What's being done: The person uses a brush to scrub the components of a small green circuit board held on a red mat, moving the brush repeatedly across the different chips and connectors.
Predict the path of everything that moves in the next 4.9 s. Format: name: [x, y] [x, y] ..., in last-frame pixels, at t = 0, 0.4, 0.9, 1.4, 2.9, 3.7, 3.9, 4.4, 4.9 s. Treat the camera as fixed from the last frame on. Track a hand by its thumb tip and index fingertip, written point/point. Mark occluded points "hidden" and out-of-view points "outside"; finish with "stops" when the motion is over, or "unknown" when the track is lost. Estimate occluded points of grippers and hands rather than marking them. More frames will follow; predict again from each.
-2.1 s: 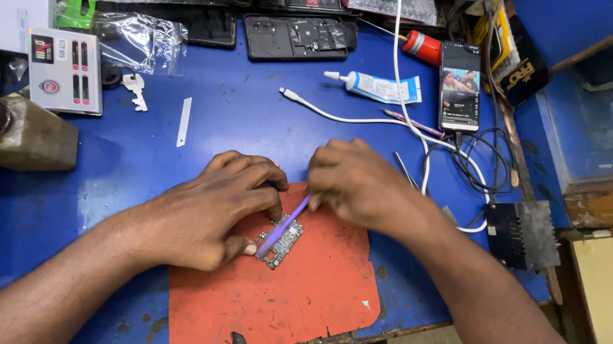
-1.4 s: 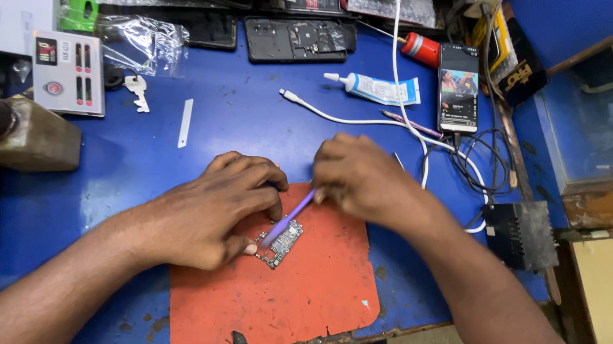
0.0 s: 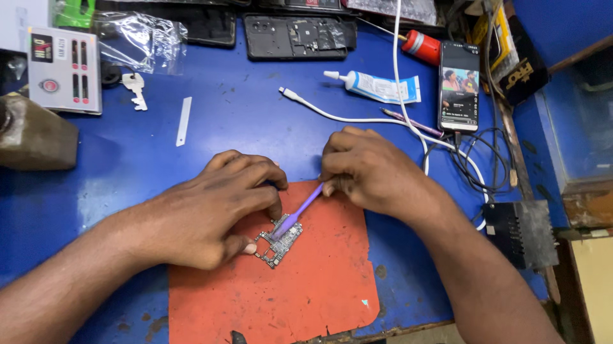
purple toothbrush: [303, 208] [295, 214] [283, 230] [303, 206] [302, 212] [290, 232] [311, 209] [296, 229] [306, 223]
right hand: [324, 190]/[328, 180] [322, 194]/[322, 188] [312, 210]/[315, 209] [325, 189]/[330, 179] [324, 193]/[328, 183] [322, 211]/[321, 210] [332, 190]/[334, 180] [328, 209]/[324, 206] [331, 203]/[330, 199]

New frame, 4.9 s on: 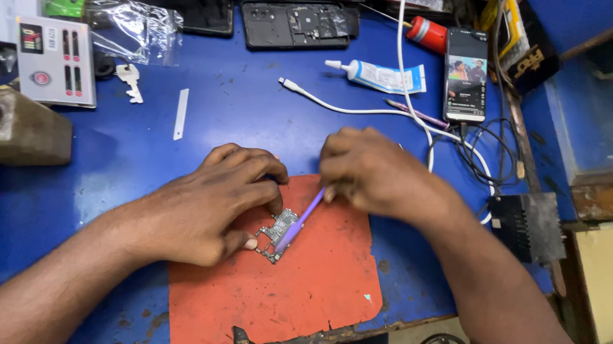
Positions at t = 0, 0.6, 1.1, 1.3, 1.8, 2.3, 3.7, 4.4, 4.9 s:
purple toothbrush: [306, 215] [285, 228] [300, 203] [281, 229] [302, 202] [290, 216] [302, 204] [303, 203] [287, 227]
right hand: [331, 194]/[330, 190] [319, 206]/[318, 204] [322, 183]/[328, 175] [313, 209]/[314, 207] [326, 185]/[329, 176] [329, 194]/[320, 196] [331, 185]/[329, 181] [325, 186]/[329, 173] [318, 207]/[319, 205]

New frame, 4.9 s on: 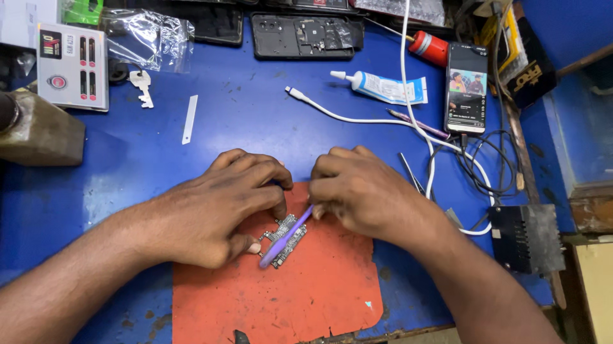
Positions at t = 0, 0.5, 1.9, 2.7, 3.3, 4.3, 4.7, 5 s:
purple toothbrush: [292, 231] [311, 209] [302, 221] [299, 218] [301, 208] [303, 216] [302, 216] [298, 221]
left hand: [254, 254]/[278, 220] [256, 256]/[276, 220] [235, 251]/[265, 226] stops
right hand: [322, 212]/[324, 210] [333, 191]/[338, 181] [323, 199]/[325, 190] [325, 198]/[323, 192] [320, 189]/[326, 180] [325, 195]/[329, 189] [324, 197]/[329, 188] [325, 203]/[324, 197]

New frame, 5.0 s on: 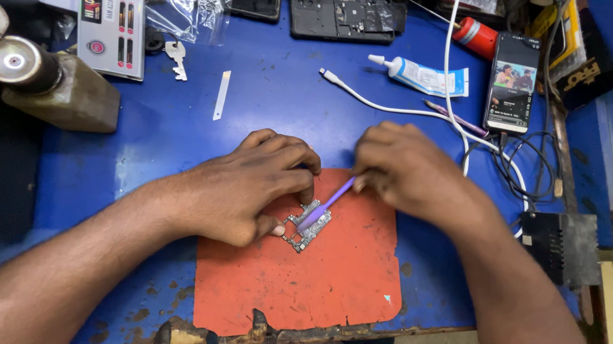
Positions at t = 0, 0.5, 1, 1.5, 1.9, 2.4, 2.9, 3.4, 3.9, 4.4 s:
purple toothbrush: [330, 201] [324, 203] [311, 221] [336, 194] [339, 194] [320, 213] [328, 206] [326, 203] [311, 219] [327, 202]
right hand: [360, 185]/[360, 179] [359, 186]/[357, 182] [341, 204]/[347, 195] [359, 177]/[364, 168] [364, 177]/[367, 169] [360, 194]/[357, 192] [361, 189]/[359, 183] [358, 188]/[357, 182] [349, 196]/[348, 196] [359, 187]/[359, 181]

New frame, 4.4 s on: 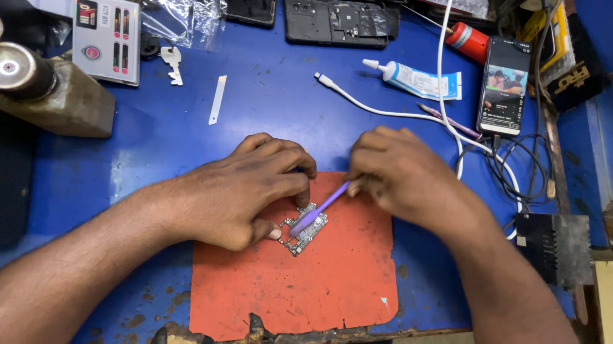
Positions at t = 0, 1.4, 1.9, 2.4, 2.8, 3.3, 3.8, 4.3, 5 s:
purple toothbrush: [324, 205] [330, 200] [323, 205] [320, 213] [328, 208] [333, 200] [318, 216] [333, 193] [327, 194]
left hand: [262, 230]/[295, 205] [263, 231]/[299, 205] [271, 235]/[296, 204] [273, 240]/[298, 207] [269, 232]/[297, 205] [263, 231]/[293, 205] [277, 239]/[301, 206] [266, 234]/[294, 204] [260, 229]/[296, 203]
right hand: [355, 190]/[355, 184] [361, 183]/[361, 177] [361, 190]/[358, 186] [356, 195]/[358, 193] [360, 188]/[359, 182] [361, 183]/[362, 177] [350, 200]/[354, 196] [359, 178]/[362, 168] [353, 178]/[359, 171]

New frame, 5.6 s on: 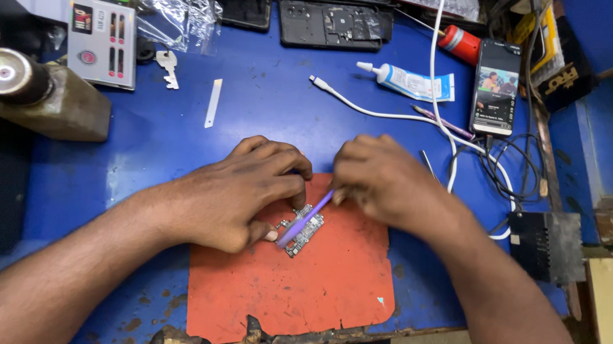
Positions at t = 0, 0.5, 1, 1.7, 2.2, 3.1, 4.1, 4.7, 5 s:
purple toothbrush: [310, 215] [324, 197] [303, 223] [307, 219] [314, 209] [314, 214] [329, 200] [317, 216] [307, 225]
right hand: [350, 196]/[344, 195] [350, 181]/[352, 174] [339, 203]/[337, 200] [341, 198]/[339, 199] [346, 194]/[345, 191] [352, 195]/[346, 195] [352, 184]/[356, 176] [351, 197]/[346, 193] [338, 207]/[343, 203]

